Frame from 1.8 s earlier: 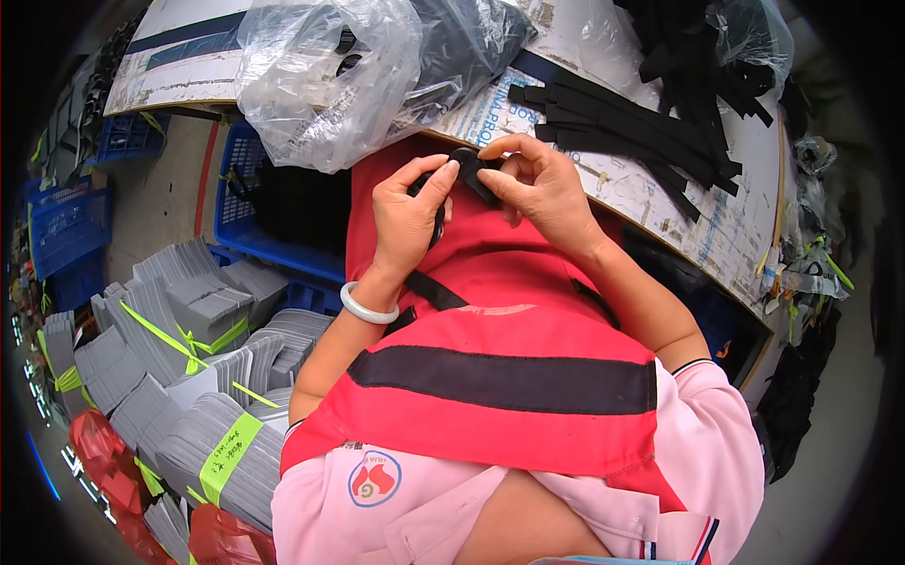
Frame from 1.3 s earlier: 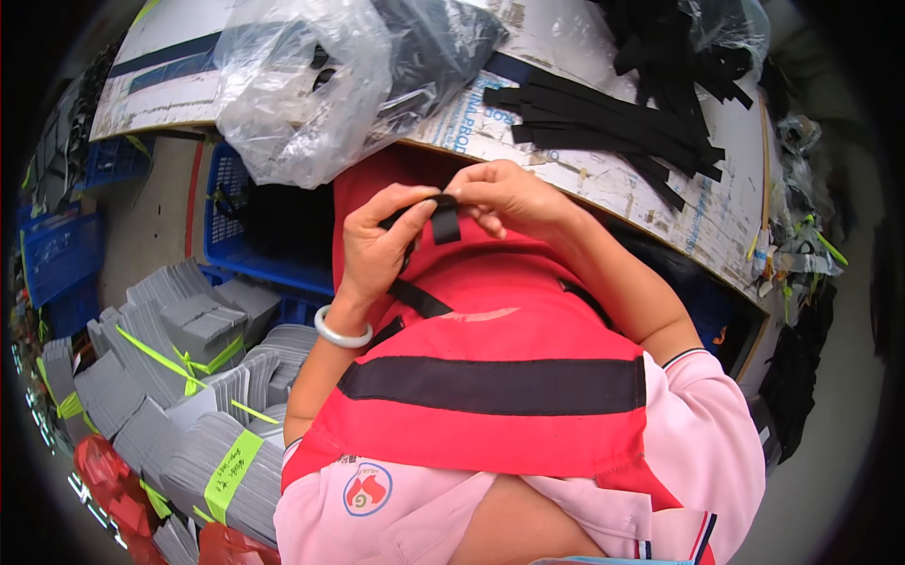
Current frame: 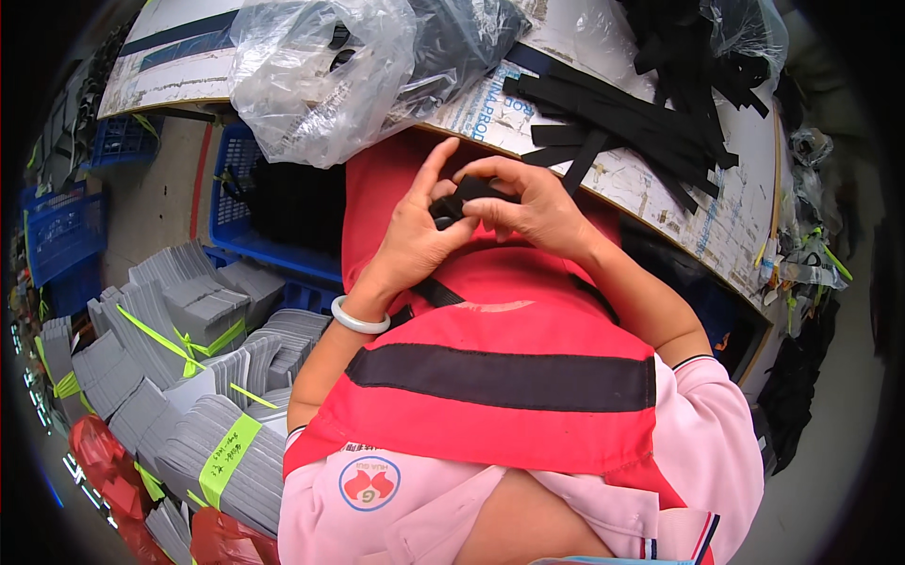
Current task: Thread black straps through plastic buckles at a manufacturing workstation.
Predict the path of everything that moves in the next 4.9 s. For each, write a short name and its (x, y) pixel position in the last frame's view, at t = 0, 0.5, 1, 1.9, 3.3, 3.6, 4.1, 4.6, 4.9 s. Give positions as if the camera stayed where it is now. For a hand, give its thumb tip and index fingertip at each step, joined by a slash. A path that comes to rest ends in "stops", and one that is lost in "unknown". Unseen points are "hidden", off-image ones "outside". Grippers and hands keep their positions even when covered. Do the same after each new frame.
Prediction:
black webbing strap: (544, 191) (544, 198) (497, 222) (496, 211) (338, 225) hidden hidden hidden hidden
black plastic buckle: (450, 206) (447, 175) (457, 178) (468, 177) hidden hidden hidden hidden hidden
black plastic buckle: hidden hidden hidden hidden hidden (393, 240) (455, 211) (423, 186) (459, 178)
handful of black buckles: (441, 222) (435, 231) (428, 213) (426, 240) (236, 295) (384, 250) (415, 254) (419, 224) (434, 222)
left hand: (476, 220)/(454, 144) (457, 193)/(460, 196) (454, 194)/(454, 182) (449, 200)/(455, 194) (240, 258)/(217, 230) (422, 243)/(408, 168) (444, 229)/(457, 192) (415, 184)/(430, 185) (463, 189)/(467, 193)
right hand: (473, 211)/(469, 203) (488, 167)/(475, 165) (476, 171)/(459, 154) (479, 172)/(466, 176) (435, 167)/(434, 177) (406, 230)/(418, 241) (466, 202)/(473, 213) (565, 119)/(570, 102) (591, 113)/(593, 101)

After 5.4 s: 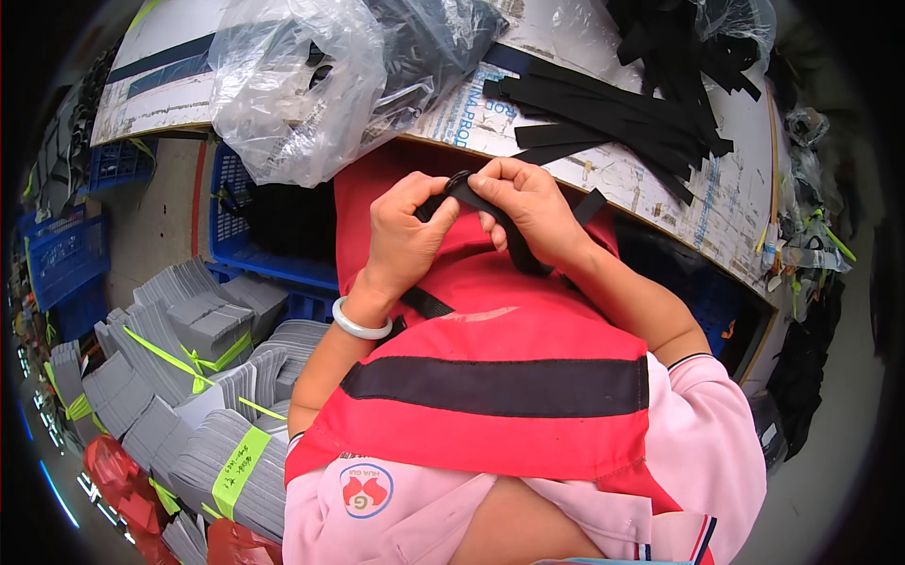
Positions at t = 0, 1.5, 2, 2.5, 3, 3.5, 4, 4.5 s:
black webbing strap: (520, 251) (509, 248) (463, 207) (456, 214) hidden hidden hidden hidden
black webbing strap: hidden hidden hidden hidden hidden (536, 85) (512, 233) (501, 235)
black plastic buckle: hidden hidden hidden hidden hidden (407, 206) (439, 210) (427, 194)
handful of black buckles: (427, 210) (415, 236) (424, 239) (415, 243) (225, 305) (394, 255) (390, 256) (392, 247)
left hand: (455, 198)/(453, 188) (435, 196)/(440, 191) (441, 191)/(443, 180) (437, 207)/(440, 191) (196, 288)/(206, 267) (402, 205)/(402, 190) (416, 216)/(419, 193) (414, 201)/(412, 184)
right hand: (477, 178)/(474, 193) (457, 186)/(452, 180) (462, 194)/(465, 175) (459, 178)/(459, 201) (537, 135)/(538, 125) (542, 98)/(545, 84) (438, 191)/(448, 213) (440, 185)/(429, 195)

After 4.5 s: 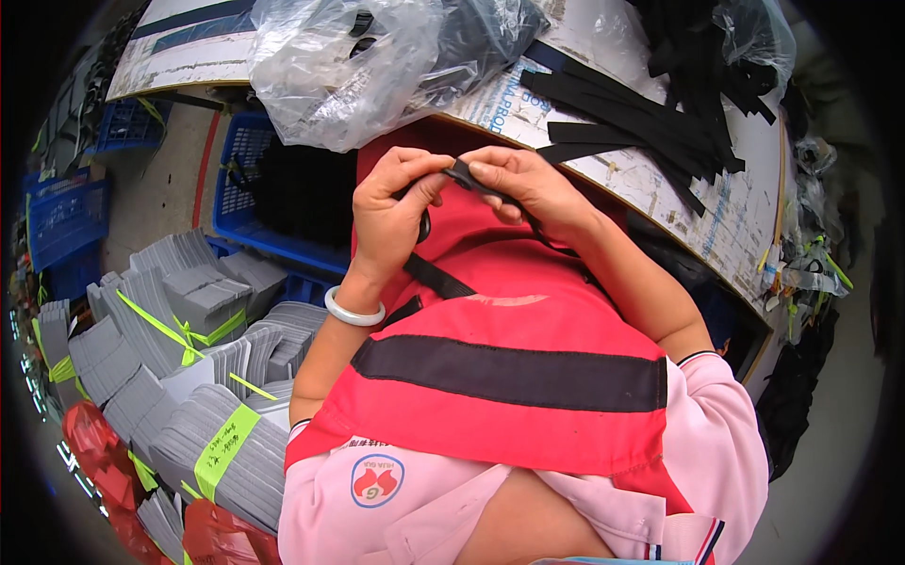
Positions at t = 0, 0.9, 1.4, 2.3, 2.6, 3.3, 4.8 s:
black webbing strap: (529, 220) (519, 218) (516, 212) (476, 189) (469, 191) (365, 206) hidden
black plastic buckle: (460, 172) (466, 165) (464, 166) (465, 165) (465, 169) (268, 183) hidden
handful of black buckles: (420, 222) (426, 201) (426, 199) (442, 223) (433, 225) (257, 274) (451, 200)
left hand: (447, 177)/(447, 160) (458, 183)/(455, 170) (460, 187)/(457, 170) (458, 171)/(460, 163) (454, 178)/(456, 165) (240, 224)/(234, 206) (456, 172)/(471, 176)
right hand: (474, 165)/(459, 175) (482, 145)/(464, 134) (477, 157)/(460, 165) (479, 182)/(483, 159) (471, 179)/(467, 165) (453, 157)/(451, 166) (563, 94)/(569, 87)

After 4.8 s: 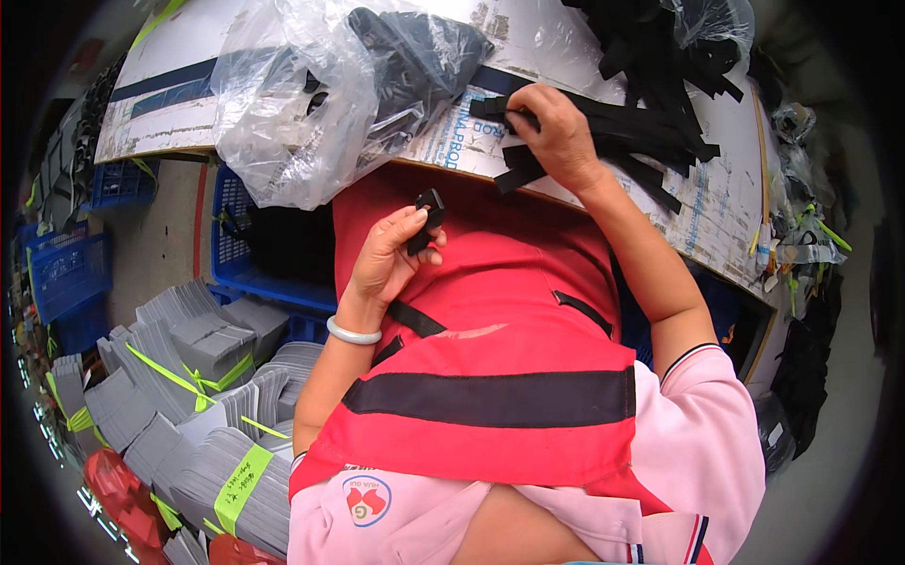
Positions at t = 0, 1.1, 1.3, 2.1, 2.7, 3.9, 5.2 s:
black webbing strap: (594, 124) (496, 249) (494, 245) (454, 236) (434, 235) hidden hidden
black webbing strap: hidden hidden hidden hidden hidden (586, 149) (517, 255)
black plastic buckle: (430, 205) (431, 198) (433, 202) (434, 203) (429, 231) hidden hidden
handful of black buckles: (417, 240) (408, 242) (402, 246) (407, 249) (397, 269) (419, 270) hidden
left hand: (418, 213)/(433, 214) (432, 218)/(428, 208) (425, 222)/(425, 212) (426, 213)/(426, 201) (417, 235)/(423, 227) (415, 225)/(433, 230) (451, 242)/(452, 241)
right hand: (515, 116)/(519, 108) (449, 188)/(439, 184) (446, 196)/(437, 201) (449, 218)/(459, 204) (441, 206)/(444, 219) (535, 141)/(540, 134) (448, 226)/(451, 236)

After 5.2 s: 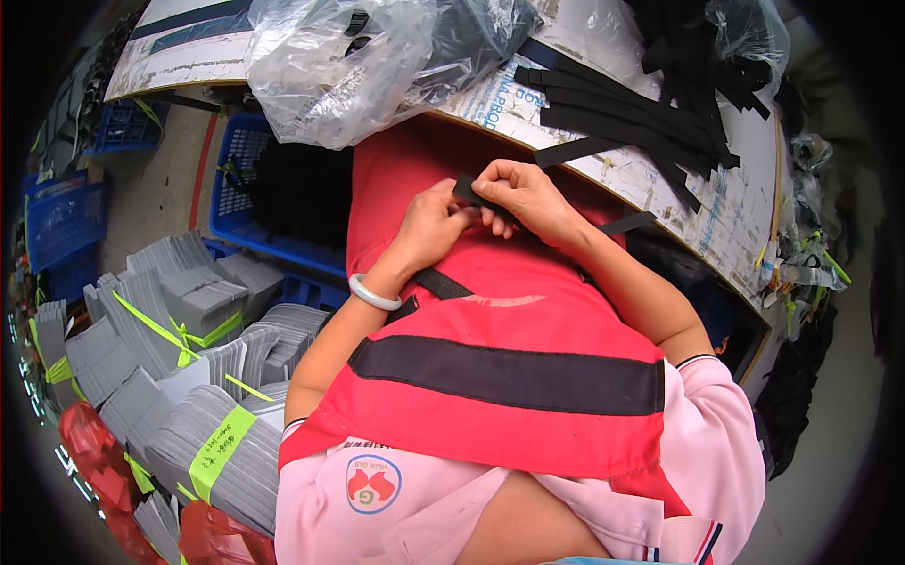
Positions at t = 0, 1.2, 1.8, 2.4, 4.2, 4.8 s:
black webbing strap: (544, 226) (515, 211) (516, 211) (504, 198) (491, 197) (465, 182)
black plastic buckle: (460, 202) (461, 169) (474, 165) (473, 162) (456, 176) (448, 161)
left hand: (476, 206)/(476, 205) (458, 176)/(458, 170) (466, 180)/(463, 168) (461, 174)/(461, 166) (433, 162)/(453, 171) (444, 167)/(451, 166)
right hand: (478, 187)/(478, 198) (479, 169)/(478, 181) (494, 157)/(488, 169) (490, 155)/(485, 134) (466, 160)/(458, 168) (471, 173)/(466, 167)

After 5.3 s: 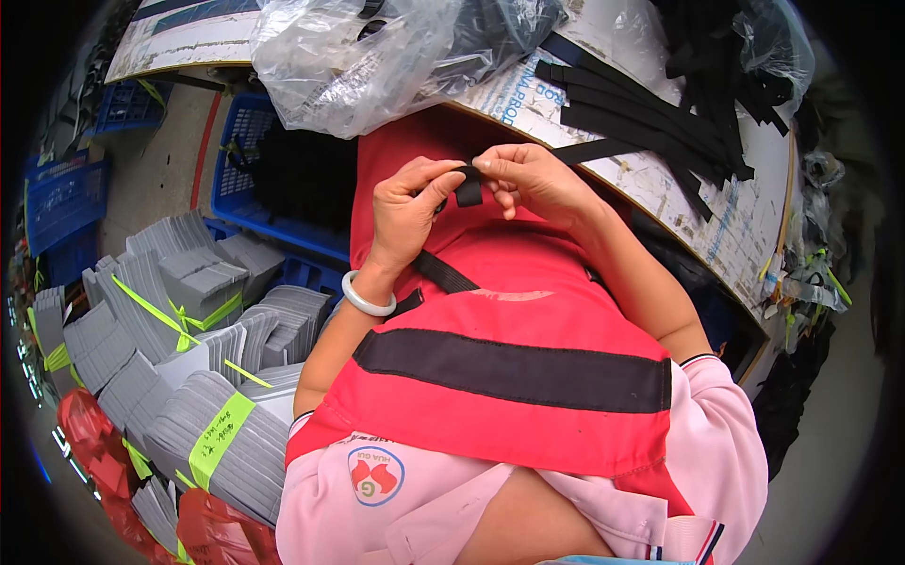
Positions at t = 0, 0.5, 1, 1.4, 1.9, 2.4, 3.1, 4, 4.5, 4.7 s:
black webbing strap: (601, 148) (575, 159) (569, 139) (529, 231) (524, 231) (520, 229) (482, 181) (299, 188) hidden hidden
black plastic buckle: hidden hidden (460, 186) (457, 172) (463, 171) (458, 159) (453, 155) hidden hidden hidden
clear plastic bag of buckles: (393, 55) (393, 55) (393, 55) (393, 55) (393, 55) (393, 55) (393, 55) (393, 55) (408, 15) (416, 16)
left hand: (458, 179)/(462, 168) (253, 220)/(252, 199) (455, 186)/(446, 147) (471, 182)/(464, 156) (468, 184)/(467, 160) (456, 182)/(451, 167) (447, 155)/(452, 149) (249, 209)/(237, 183) (475, 0)/outside (480, 5)/outside
right hand: (481, 162)/(474, 176) (565, 169)/(563, 144) (560, 165)/(539, 125) (472, 167)/(468, 175) (478, 169)/(480, 182) (472, 157)/(470, 137) (487, 172)/(485, 160) (525, 122)/(523, 128) stops

